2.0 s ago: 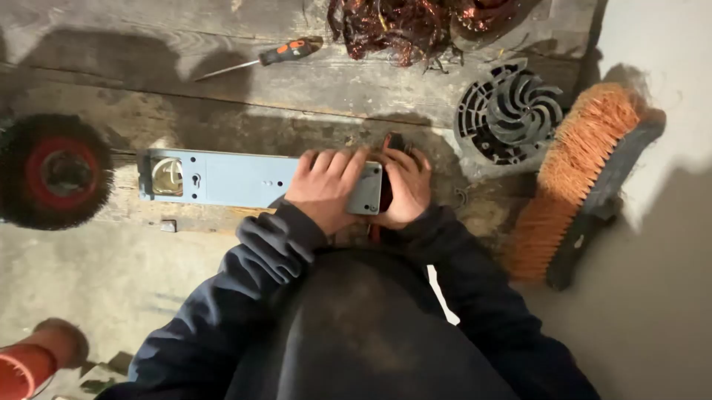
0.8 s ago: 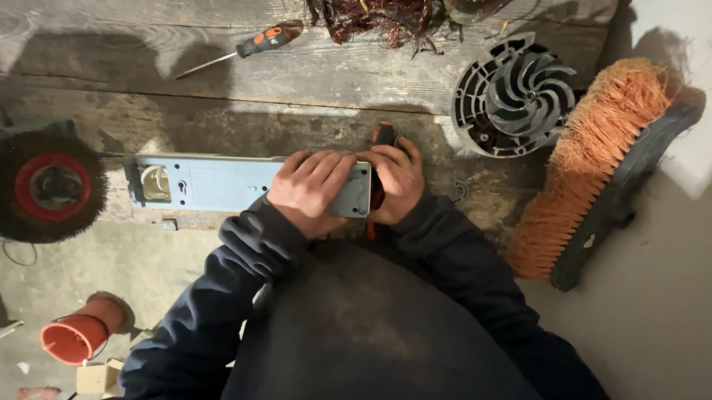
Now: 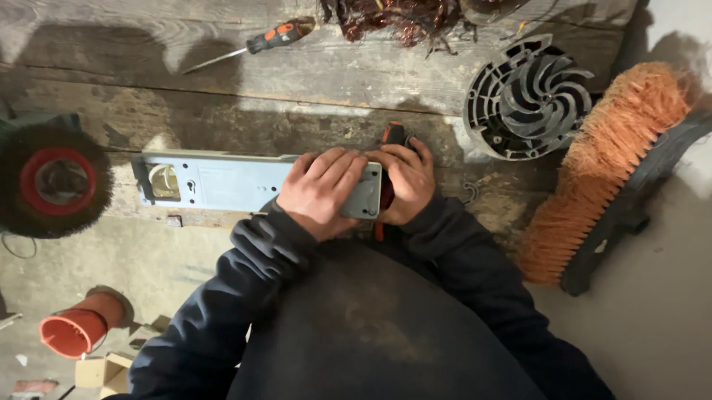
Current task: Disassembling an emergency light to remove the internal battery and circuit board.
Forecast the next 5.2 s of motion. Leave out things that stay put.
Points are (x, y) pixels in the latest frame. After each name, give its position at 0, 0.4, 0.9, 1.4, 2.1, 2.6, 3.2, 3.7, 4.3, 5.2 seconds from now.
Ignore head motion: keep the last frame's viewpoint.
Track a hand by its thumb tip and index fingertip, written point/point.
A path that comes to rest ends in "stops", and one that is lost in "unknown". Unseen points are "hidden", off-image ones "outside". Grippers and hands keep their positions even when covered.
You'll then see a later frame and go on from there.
long pale blue emergency light: (258, 184) (256, 187) (235, 197) (230, 201) (215, 198) stops
black and orange screwdriver: (258, 44) (258, 44) (258, 44) (284, 55) (352, 282) (336, 273) (347, 271) (360, 259) (377, 257) (361, 273)
left hand: (351, 214)/(363, 157) (358, 222)/(362, 153) (279, 223)/(263, 164) (268, 220)/(275, 183) (292, 220)/(319, 201) (293, 220)/(317, 205) (288, 215)/(314, 206) (285, 215)/(311, 203) stops
right hand: (361, 202)/(372, 158) (365, 203)/(379, 153) (358, 189)/(339, 130) (298, 72)/(293, 44) (350, 311)/(358, 300) (302, 288)/(335, 277) (328, 294)/(359, 301) (343, 274)/(361, 262) (354, 274)/(371, 250) (341, 284)/(352, 256)

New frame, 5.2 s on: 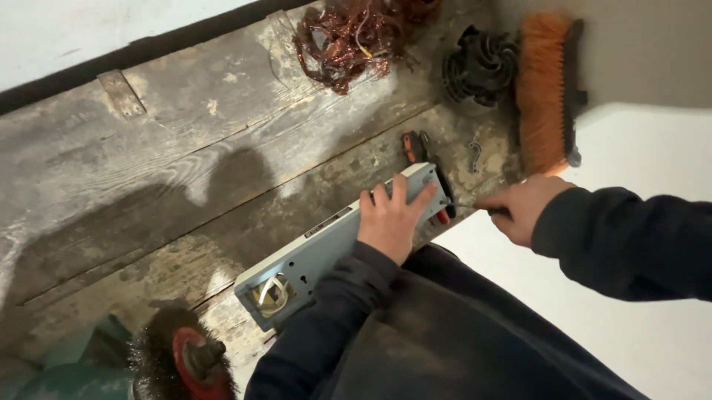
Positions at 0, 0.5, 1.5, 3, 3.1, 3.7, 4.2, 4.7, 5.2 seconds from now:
long pale blue emergency light: (342, 246) (342, 245) (345, 248) (344, 247) (347, 244) (350, 248) (354, 241) stops
black and orange screwdriver: (491, 209) (491, 211) (491, 215) (494, 213) (494, 212) (531, 238) (487, 217) (532, 212) (544, 188)
left hand: (405, 213)/(430, 181) (407, 215)/(436, 184) (411, 213)/(441, 184) (408, 212)/(439, 184) (407, 215)/(440, 186) (412, 232)/(439, 190) stops
right hand: (495, 217)/(477, 202) (518, 232)/(479, 210) (513, 229)/(491, 210) (516, 225)/(482, 206) (515, 225)/(485, 205) (548, 258)/(543, 231) (496, 228)/(494, 211) (551, 215)/(574, 206) (646, 192)/(599, 193)

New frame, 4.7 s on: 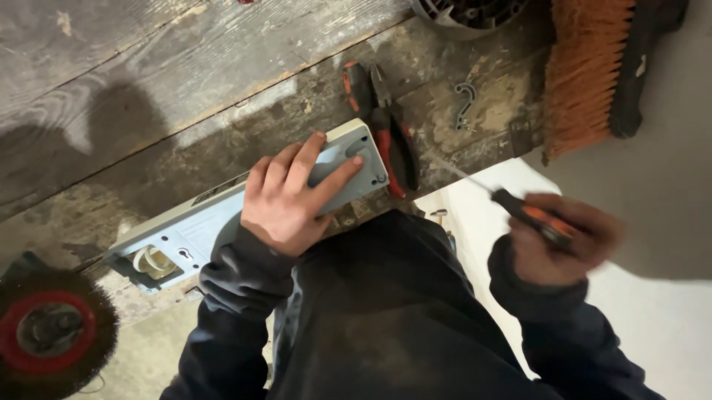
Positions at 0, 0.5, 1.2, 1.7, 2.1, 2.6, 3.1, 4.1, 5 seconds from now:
long pale blue emergency light: (243, 211) (242, 212) (244, 215) (241, 215) (243, 213) (242, 210) (242, 212) (228, 214) (228, 214)
black and orange screwdriver: (503, 199) (455, 213) (432, 210) (417, 237) (427, 228) (421, 229) (404, 228) (442, 206) (401, 210)
left hand: (322, 208)/(359, 159) (324, 208)/(356, 156) (323, 210)/(356, 156) (319, 204)/(355, 155) (324, 208)/(355, 156) (323, 199)/(355, 150) (325, 197)/(354, 149) (292, 338)/(305, 299) (121, 331)/(138, 333)
right hand: (527, 210)/(569, 204) (608, 272)/(536, 244) (530, 251)/(461, 246) (453, 280)/(419, 265) (491, 276)/(439, 259) (455, 252)/(422, 260) (440, 252)/(413, 255) (573, 183)/(522, 155) (449, 167)/(424, 185)

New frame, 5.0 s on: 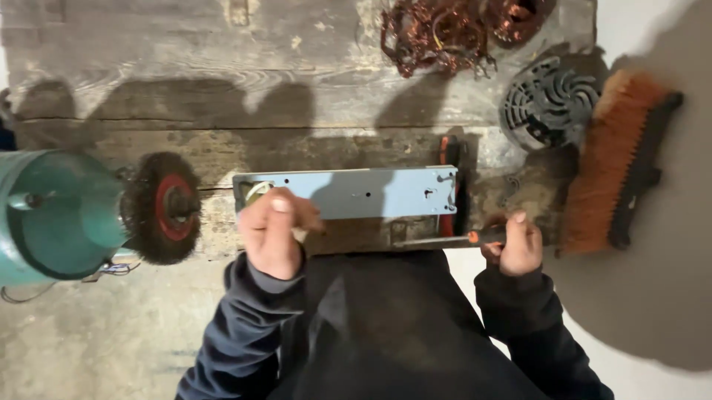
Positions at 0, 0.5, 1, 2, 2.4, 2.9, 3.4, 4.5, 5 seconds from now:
long pale blue emergency light: (347, 196) (347, 196) (347, 196) (347, 196) (350, 181) (336, 183) (321, 177) (310, 174) (314, 174)
black and orange screwdriver: (467, 239) (478, 246) (512, 266) (499, 226) (500, 222) (510, 220) (469, 208) (464, 197) (468, 189)
left hand: (299, 207)/(303, 217) (434, 235)/(445, 218) (437, 239)/(438, 239) (455, 230)/(460, 209) (459, 196)/(473, 186) (454, 208)/(460, 205) (439, 204)/(447, 198) (432, 194)/(440, 190) (435, 197)/(444, 191)
right hand: (519, 211)/(489, 226) (520, 238)/(503, 235) (526, 292)/(548, 282) (514, 263)/(524, 237) (513, 250)/(517, 226) (499, 254)/(509, 210) (462, 217)/(495, 216) (454, 203)/(504, 202) (487, 215)/(461, 192)

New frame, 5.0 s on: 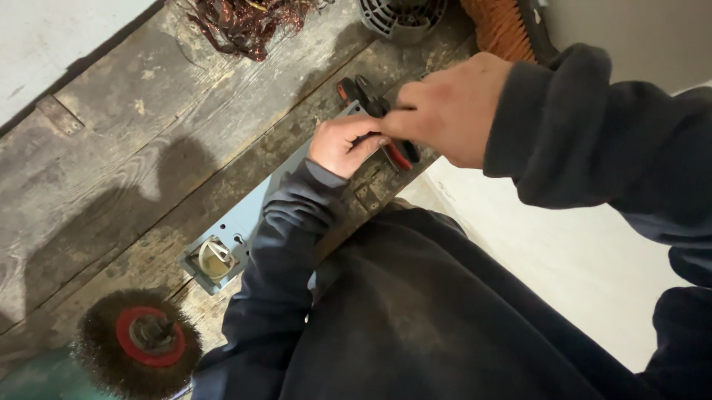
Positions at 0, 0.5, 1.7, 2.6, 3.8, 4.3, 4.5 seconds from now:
long pale blue emergency light: (269, 200) (263, 205) (296, 199) (249, 199) (252, 191) (245, 192) (242, 194)
black and orange screwdriver: (392, 120) (400, 126) (462, 137) hidden (396, 135) (404, 129) (407, 126)
left hand: (381, 141)/(385, 130) (392, 148)/(393, 135) (404, 140)/(426, 136) (390, 145)/(395, 141) (385, 136)/(390, 129) (389, 137)/(396, 122) (385, 135)/(390, 121)
right hand: (426, 131)/(388, 127) (437, 139)/(406, 136) (493, 148)/(470, 132) (452, 151)/(406, 134) (421, 149)/(409, 133) (422, 139)/(424, 123) (406, 157)/(428, 109)

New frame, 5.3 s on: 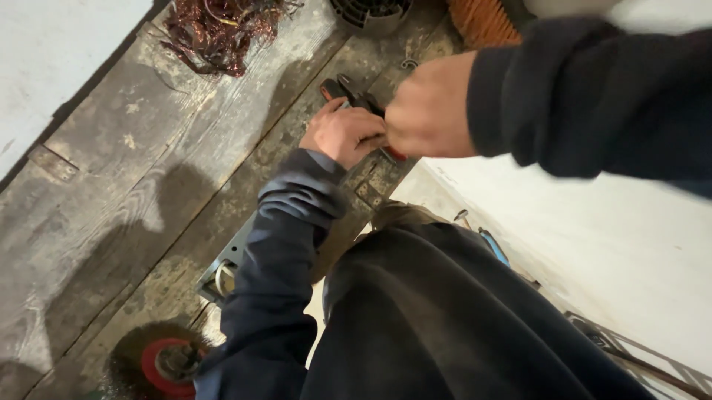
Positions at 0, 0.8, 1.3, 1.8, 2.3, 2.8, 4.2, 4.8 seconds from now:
long pale blue emergency light: (251, 226) (249, 232) (251, 232) (252, 236) (249, 234) (252, 235) (248, 245) (249, 237)
right hand: (420, 130)/(409, 121) (400, 124)/(366, 124) (414, 118)/(387, 109) (422, 142)/(392, 134) (408, 126)/(383, 118) (420, 137)/(393, 137) (408, 132)/(392, 121) (406, 156)/(408, 129)

